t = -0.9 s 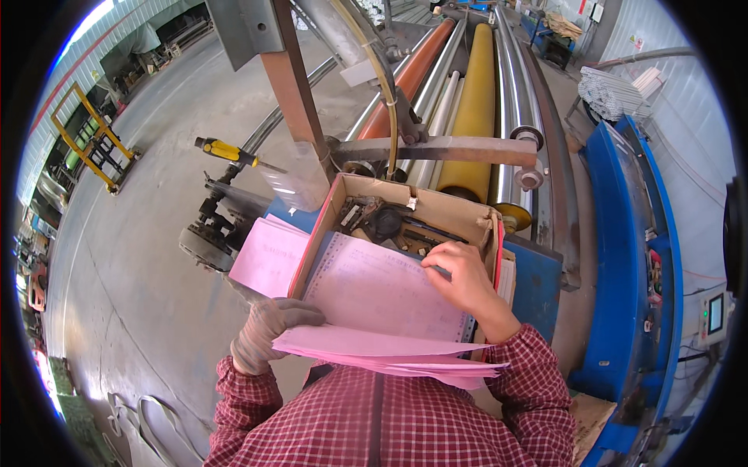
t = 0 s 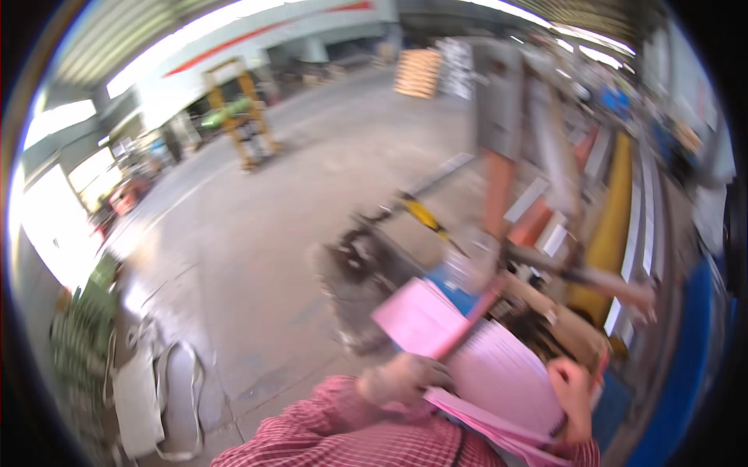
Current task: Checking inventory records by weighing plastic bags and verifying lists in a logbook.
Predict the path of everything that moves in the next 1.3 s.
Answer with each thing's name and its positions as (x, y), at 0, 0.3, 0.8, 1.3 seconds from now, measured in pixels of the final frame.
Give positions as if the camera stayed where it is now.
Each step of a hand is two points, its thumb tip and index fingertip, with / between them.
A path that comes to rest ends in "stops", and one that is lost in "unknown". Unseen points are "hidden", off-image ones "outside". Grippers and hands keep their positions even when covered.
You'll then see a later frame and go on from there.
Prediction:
stack of pink and blue record sheets: (493, 399) (496, 375) (473, 407) (481, 418)
left hand: (433, 396)/(451, 388) (444, 396)/(456, 388) (426, 392)/(444, 345) (428, 399)/(439, 393)
right hand: (552, 371)/(551, 369) (553, 376)/(547, 367) (508, 454)/(494, 441) (537, 386)/(550, 377)

